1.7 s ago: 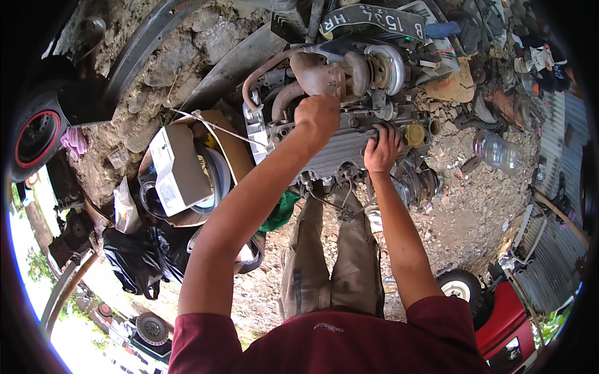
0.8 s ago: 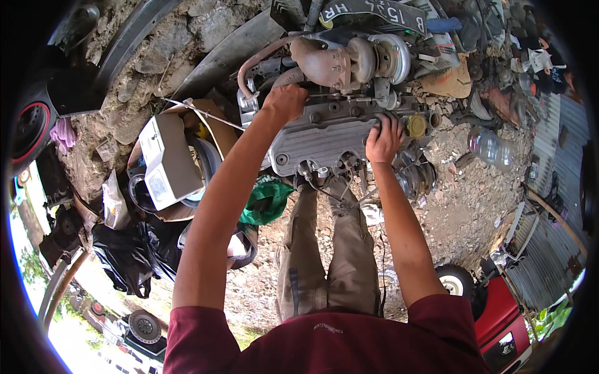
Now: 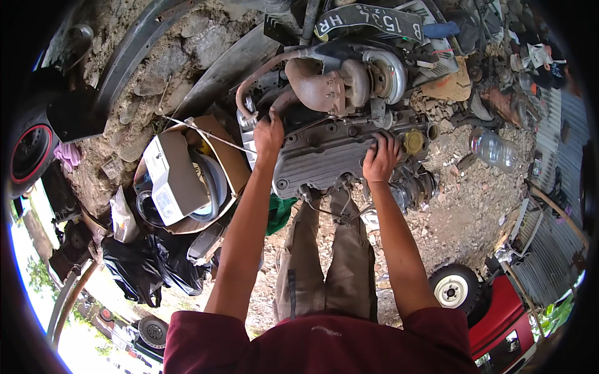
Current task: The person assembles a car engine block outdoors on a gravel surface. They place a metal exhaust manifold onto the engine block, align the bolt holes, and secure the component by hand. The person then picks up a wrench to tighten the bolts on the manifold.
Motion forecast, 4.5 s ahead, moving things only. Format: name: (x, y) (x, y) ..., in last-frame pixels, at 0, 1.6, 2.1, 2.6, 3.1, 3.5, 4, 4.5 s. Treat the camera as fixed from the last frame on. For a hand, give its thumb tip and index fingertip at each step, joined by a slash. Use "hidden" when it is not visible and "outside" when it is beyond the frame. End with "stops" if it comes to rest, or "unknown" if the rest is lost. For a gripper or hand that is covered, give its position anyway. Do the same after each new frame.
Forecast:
large combination wrench: hidden hidden hidden (307, 112) (258, 125) (244, 163) (250, 176) (254, 178)
left hand: (272, 108)/(271, 120) (296, 107)/(284, 103) (295, 122)/(295, 116) (302, 119)/(299, 113) (273, 120)/(271, 113) (268, 157)/(268, 144) (267, 160)/(265, 146) (268, 165)/(264, 148)

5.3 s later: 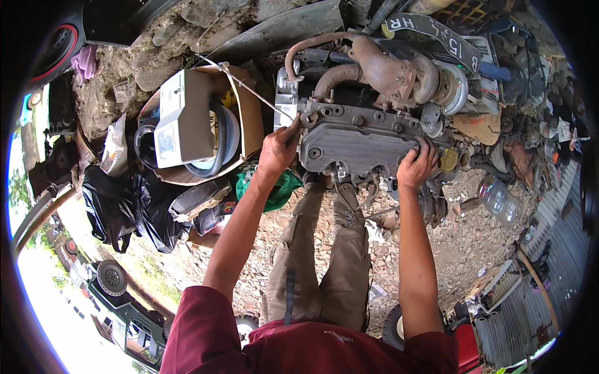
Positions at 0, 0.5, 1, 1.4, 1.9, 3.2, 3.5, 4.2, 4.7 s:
large combination wrench: (285, 142) (267, 127) (281, 139) (263, 110) (265, 164) (294, 155) (280, 150) (281, 208) (312, 203)
left hand: (298, 134)/(300, 116) (291, 124)/(298, 109) (297, 133)/(301, 114) (292, 112)/(292, 107) (261, 149)/(264, 147) (298, 146)/(294, 133) (268, 133)/(276, 135) (263, 206)/(265, 204) (289, 196)/(290, 189)
right hand: (415, 147)/(419, 138) (415, 147)/(420, 138) (416, 148)/(421, 138) (416, 147)/(421, 137) (421, 145)/(426, 135) (431, 141)/(435, 131) (432, 139)/(438, 130) (300, 205)/(300, 207) (306, 197)/(311, 198)

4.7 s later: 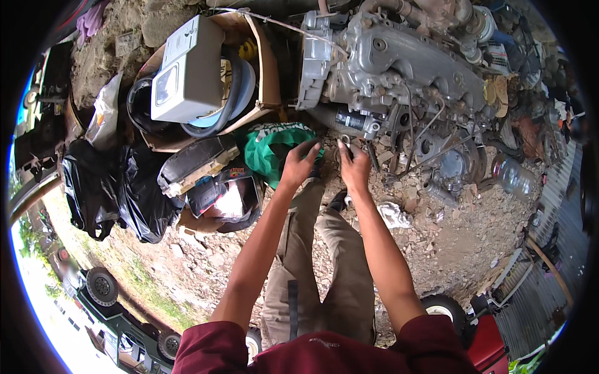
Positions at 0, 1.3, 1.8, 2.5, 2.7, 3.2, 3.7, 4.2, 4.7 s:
large combination wrench: (349, 151) (350, 136) (359, 168) (375, 174) stops
silver cast metal manifold: (442, 194) (442, 194) (442, 194) (442, 194) (442, 194) (441, 189) (428, 202) (376, 188) (364, 169)
left hand: (318, 146)/(316, 141) (336, 87)/(322, 72) (338, 137)/(339, 123) (373, 176)/(381, 173) (378, 177)/(384, 178) (385, 175)/(388, 172) (396, 183)/(397, 174) (372, 176)/(368, 169) (365, 167)/(362, 154)
right hand: (340, 145)/(344, 148) (348, 147)/(351, 151) (364, 176)/(367, 170) (402, 188)/(409, 187) (431, 185)/(427, 193) (437, 180)/(433, 185) (417, 202)/(417, 200) (357, 201)/(362, 191) (385, 179)/(388, 177)

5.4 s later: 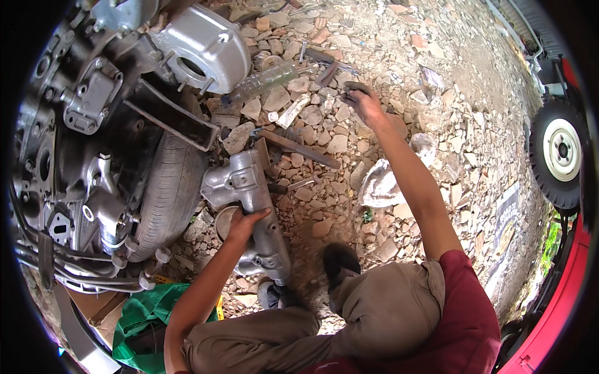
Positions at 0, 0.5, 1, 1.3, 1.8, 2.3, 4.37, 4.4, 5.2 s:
small steel wrench: hidden hidden hidden hidden hidden hidden (320, 126) (319, 139) (298, 209)
small flat dark grey piece: (328, 74) (328, 74) (326, 76) (353, 75) (362, 95) (354, 101) stops
right hand: (351, 89)/(345, 84) (322, 100)/(327, 95) (325, 85)/(327, 75) (348, 75)/(353, 75) (333, 110)/(341, 108) (329, 97)/(335, 102) (332, 142)/(325, 149) (331, 154)/(324, 161) (318, 204)/(313, 194)

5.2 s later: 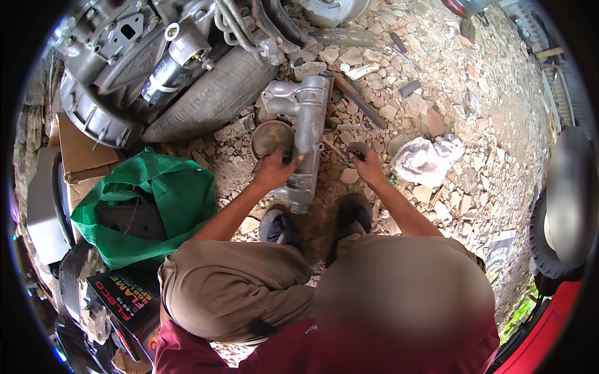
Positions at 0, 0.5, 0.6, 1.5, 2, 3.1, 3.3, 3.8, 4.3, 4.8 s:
silver cast metal manifold: (307, 142) (303, 140) (304, 143) (278, 149) (336, 136) (284, 134) (279, 132) (273, 118) (271, 115) (268, 113)
dark curved metal bracket: (329, 123) (329, 123) (329, 123) (329, 123) (329, 123) (329, 123) (329, 123) (329, 123) (310, 122) (316, 121)
left hand: (302, 160)/(287, 149) (314, 175)/(283, 139) (309, 176)/(289, 139) (278, 181)/(264, 150) (249, 109)/(246, 105) (245, 173)/(249, 168) (244, 170)/(251, 166) (259, 176)/(232, 154) (237, 157)/(227, 141) (223, 129)/(223, 126)
right hand: (353, 156)/(351, 147) (352, 135)/(353, 129) (361, 126)/(365, 117) (294, 119)/(292, 117) (334, 122)/(332, 104) (346, 149)/(359, 137) (329, 136)/(338, 135) (325, 96)/(321, 95) (315, 131)/(325, 128) (316, 131)/(327, 137)

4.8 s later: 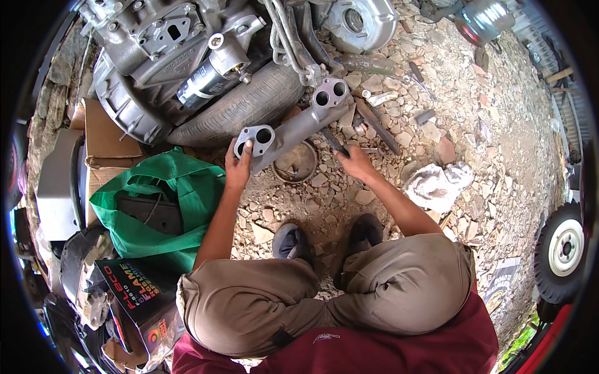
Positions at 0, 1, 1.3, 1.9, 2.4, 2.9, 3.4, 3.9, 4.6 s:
small steel wrench: hidden hidden hidden hidden (354, 162) (383, 132) (374, 177) (362, 176) (366, 159)
dark curved metal bracket: (335, 143) (353, 179) (353, 179) (353, 170) (369, 186) stops
left hand: (248, 141)/(248, 139) (245, 135)/(246, 133) (237, 141)/(239, 140) (236, 145)/(240, 143) (232, 141)/(233, 137) (235, 141)/(234, 137) (233, 141)/(237, 139) (236, 142)/(240, 141) (239, 145)/(243, 143)
right hand: (335, 153)/(344, 159) (374, 157)/(381, 141) (360, 150)/(362, 140) (356, 184)/(356, 167) (352, 169)/(356, 160) (372, 137)/(373, 134) (373, 188)/(372, 175) (364, 186)/(363, 168) (361, 166)/(366, 160)

